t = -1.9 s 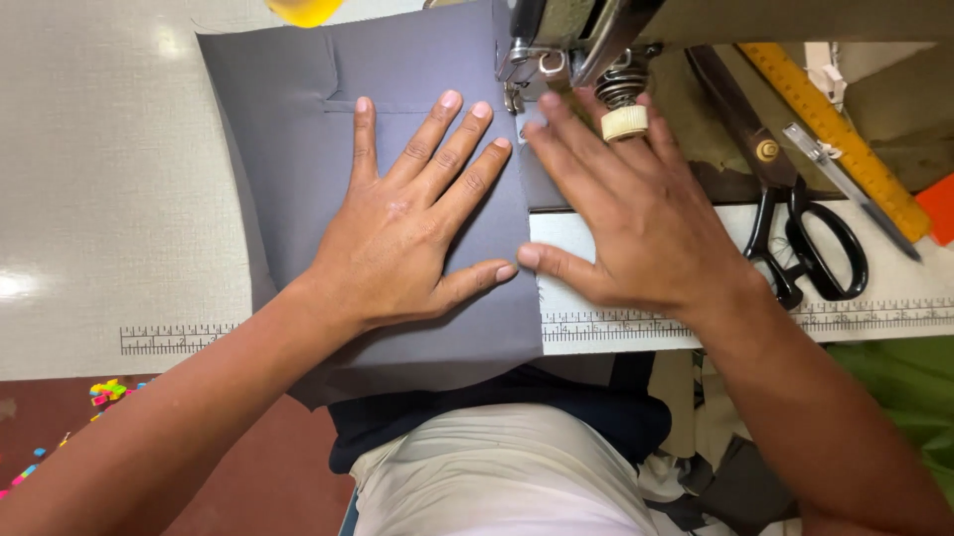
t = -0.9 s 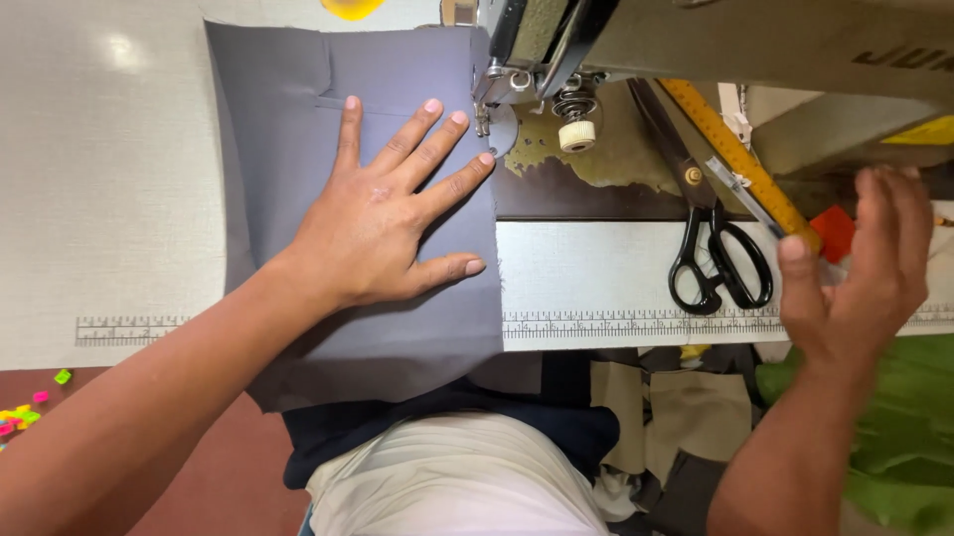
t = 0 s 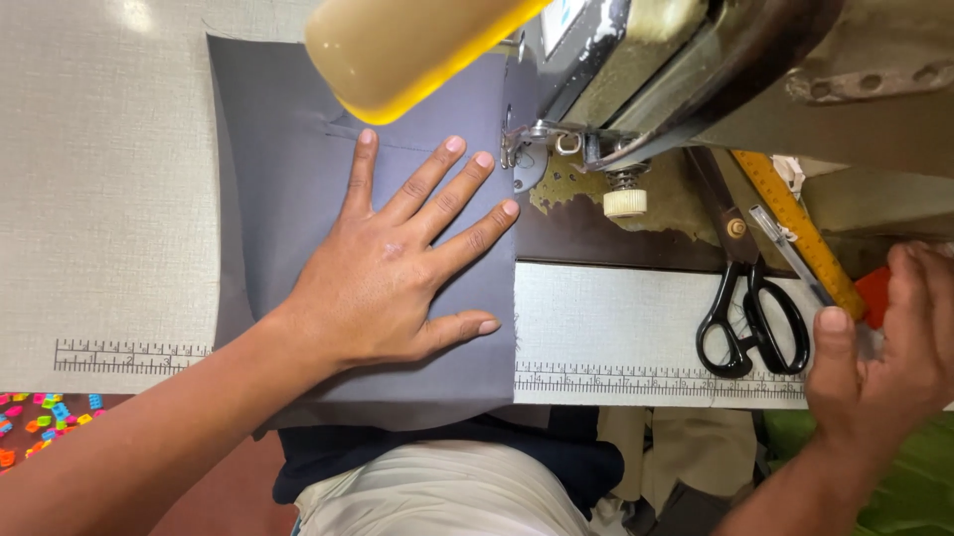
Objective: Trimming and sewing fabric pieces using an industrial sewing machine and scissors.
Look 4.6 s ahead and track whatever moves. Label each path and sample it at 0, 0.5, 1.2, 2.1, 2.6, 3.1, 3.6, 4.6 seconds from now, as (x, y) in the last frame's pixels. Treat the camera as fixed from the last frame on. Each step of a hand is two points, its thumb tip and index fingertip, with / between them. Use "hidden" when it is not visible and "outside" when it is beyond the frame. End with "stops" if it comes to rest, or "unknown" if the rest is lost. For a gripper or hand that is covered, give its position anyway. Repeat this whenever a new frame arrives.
gray fabric garment piece: (365, 231) (368, 243) (363, 264) (376, 269) (380, 263) (392, 275) (389, 267) (429, 266)
left hand: (498, 328)/(515, 206) (497, 318)/(515, 198) (497, 328)/(512, 205) (499, 325)/(520, 212) (503, 326)/(524, 213) (509, 335)/(509, 210) (510, 328)/(499, 200) (495, 398)/(482, 387)
right hand: (838, 307)/(888, 246) (851, 272)/(911, 237) (603, 247)/(596, 268) (547, 191)/(557, 191) (567, 157)/(568, 197) (538, 197)/(539, 170) (571, 166)/(551, 200) (534, 385)/(537, 342)

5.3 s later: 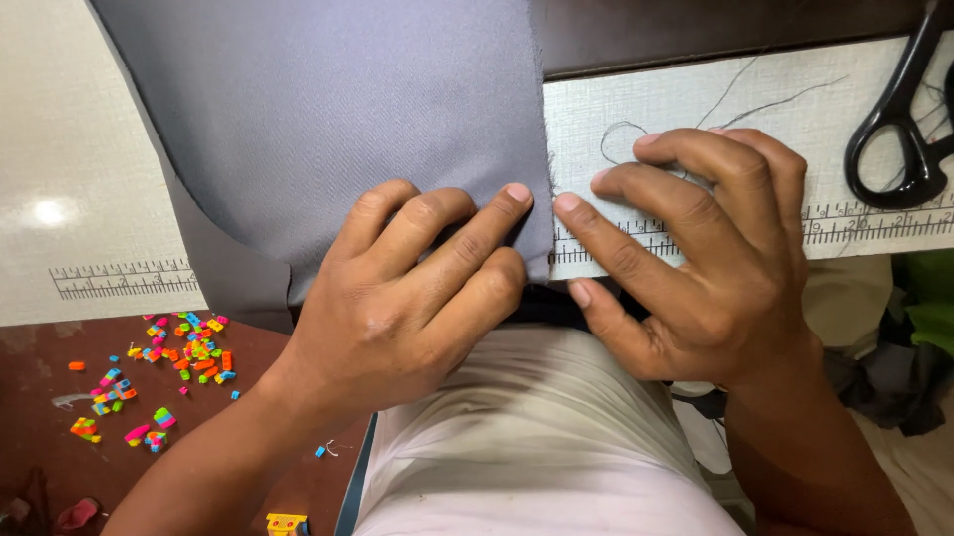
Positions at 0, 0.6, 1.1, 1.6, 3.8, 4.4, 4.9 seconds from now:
gray fabric garment piece: (350, 134) (318, 140) (306, 97) (282, 33) (311, 47) (268, 61) (52, 247)
black-handled tailor scissors: (917, 97) (917, 97) (917, 97) (917, 97) (917, 97) (917, 97) (918, 24)
left hand: (500, 269)/(492, 271) (518, 197)/(472, 101) (522, 189)/(483, 64) (507, 148)/(467, 20) outside outside (345, 277)/(270, 88)
right hand: (575, 273)/(562, 202) (552, 305)/(536, 208) (547, 291)/(532, 196) (516, 265)/(526, 153) unknown

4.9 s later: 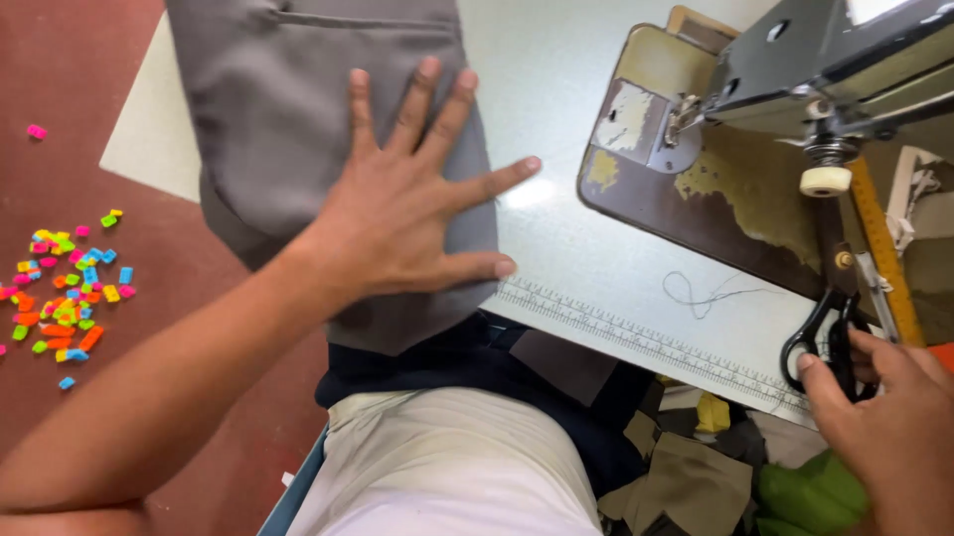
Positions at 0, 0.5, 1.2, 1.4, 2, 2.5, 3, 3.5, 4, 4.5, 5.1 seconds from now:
gray fabric garment piece: (340, 156) (341, 184) (259, 178) (214, 120) (435, 167) (426, 142) (506, 153) (515, 183) (507, 175) (506, 183) (509, 175)
black-handled tailor scissors: (842, 283) (622, 386) (665, 337) (846, 307) (813, 327) stops
left hand: (519, 273)/(540, 152) (482, 228)/(457, 128) (382, 115)/(315, 92) (378, 114)/(353, 53) (223, 58)/(261, 48) unknown
right hand: (808, 356)/(861, 329) (740, 479)/(650, 449) (678, 420)/(690, 394) (804, 378)/(850, 345) (539, 347)/(529, 252) (470, 320)/(478, 208) (462, 307)/(504, 229) (609, 254)/(632, 267) (592, 245)/(605, 249) (558, 293)/(567, 269) (565, 268)/(567, 272)

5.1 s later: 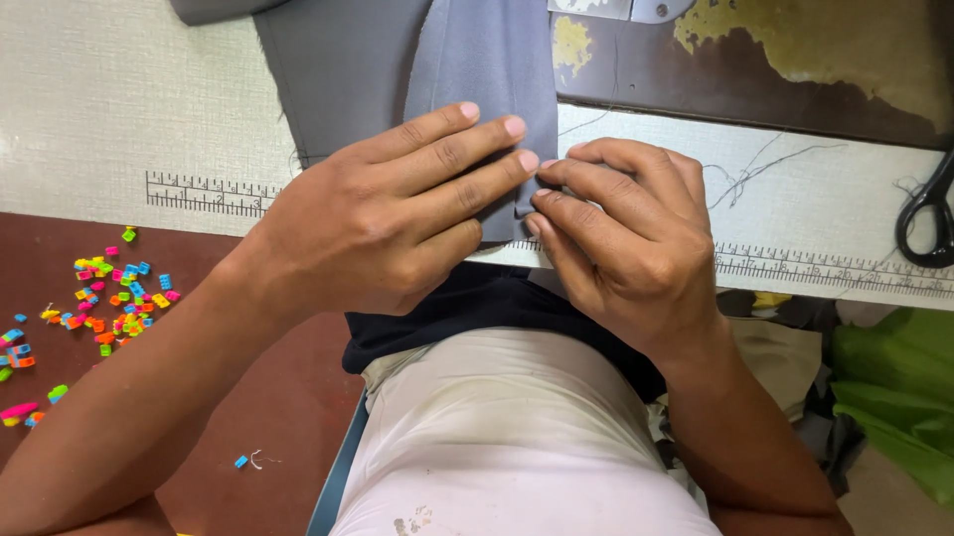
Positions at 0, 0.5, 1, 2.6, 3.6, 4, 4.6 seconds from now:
gray fabric garment piece: (425, 97) (424, 102) (417, 111) (477, 110) (499, 109) (506, 103) (498, 36)
left hand: (476, 203)/(449, 232) (483, 216)/(504, 196) (487, 202)/(506, 192) (408, 67)/(398, 79) (546, 171)/(565, 116) (552, 189)/(573, 98) (605, 122)/(612, 110)
right hand: (534, 201)/(539, 204) (575, 163)/(559, 136) (549, 162)/(557, 179) (536, 206)/(541, 187) (590, 229)/(609, 211) (571, 197)/(576, 166) (576, 188)/(577, 170)

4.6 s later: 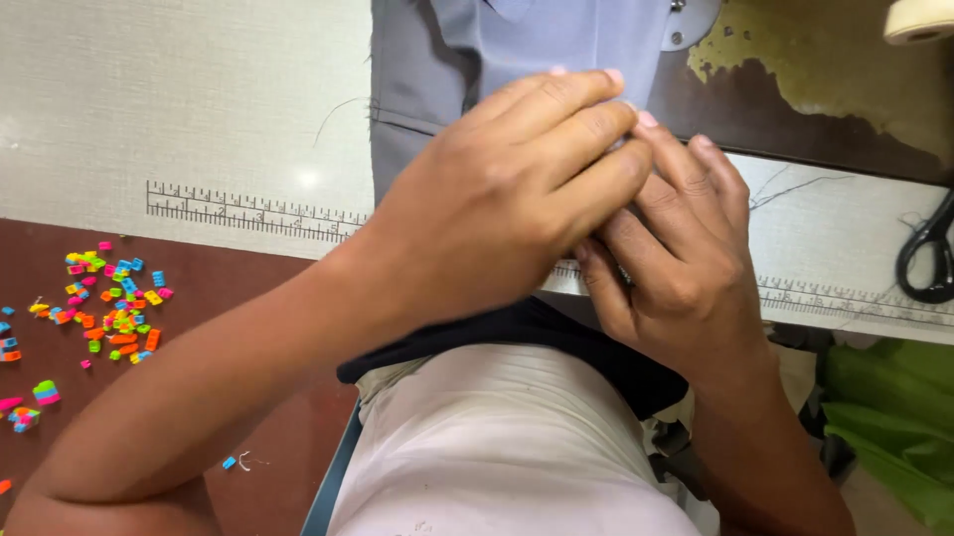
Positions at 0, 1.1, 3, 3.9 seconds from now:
gray fabric garment piece: (514, 74) outside (638, 74) (625, 24)
left hand: (619, 167)/(626, 153) (642, 59)/(644, 32) (687, 100)/(653, 81) (687, 113)/(678, 47)
right hand: (585, 224)/(586, 205) (678, 102)/(693, 50) (686, 106)/(684, 61) (653, 118)/(693, 70)

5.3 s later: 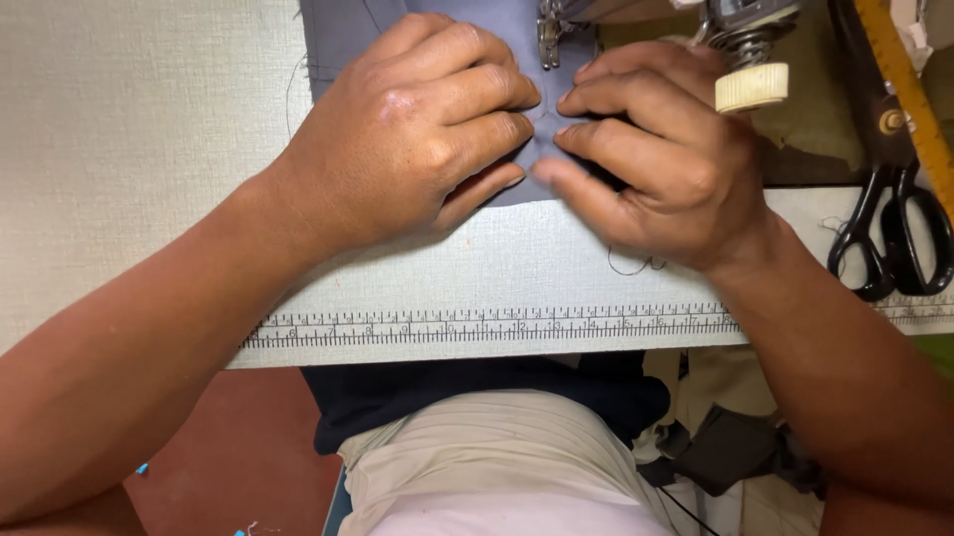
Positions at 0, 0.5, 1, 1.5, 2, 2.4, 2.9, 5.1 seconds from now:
gray fabric garment piece: (455, 74) (445, 57) (462, 51) (450, 60) (447, 48) (451, 52) (465, 41) (480, 22)
left hand: (547, 155)/(516, 141) (540, 156)/(537, 115) (537, 148)/(543, 110) (535, 156)/(530, 120) (527, 151)/(532, 110) (530, 164)/(529, 113) (528, 154)/(543, 97) (471, 102)/(553, 67)
right hand: (523, 148)/(559, 133) (606, 126)/(557, 110) (584, 129)/(564, 122) (592, 137)/(547, 117) (590, 151)/(553, 116) (584, 153)/(549, 106) (597, 139)/(560, 107) outside

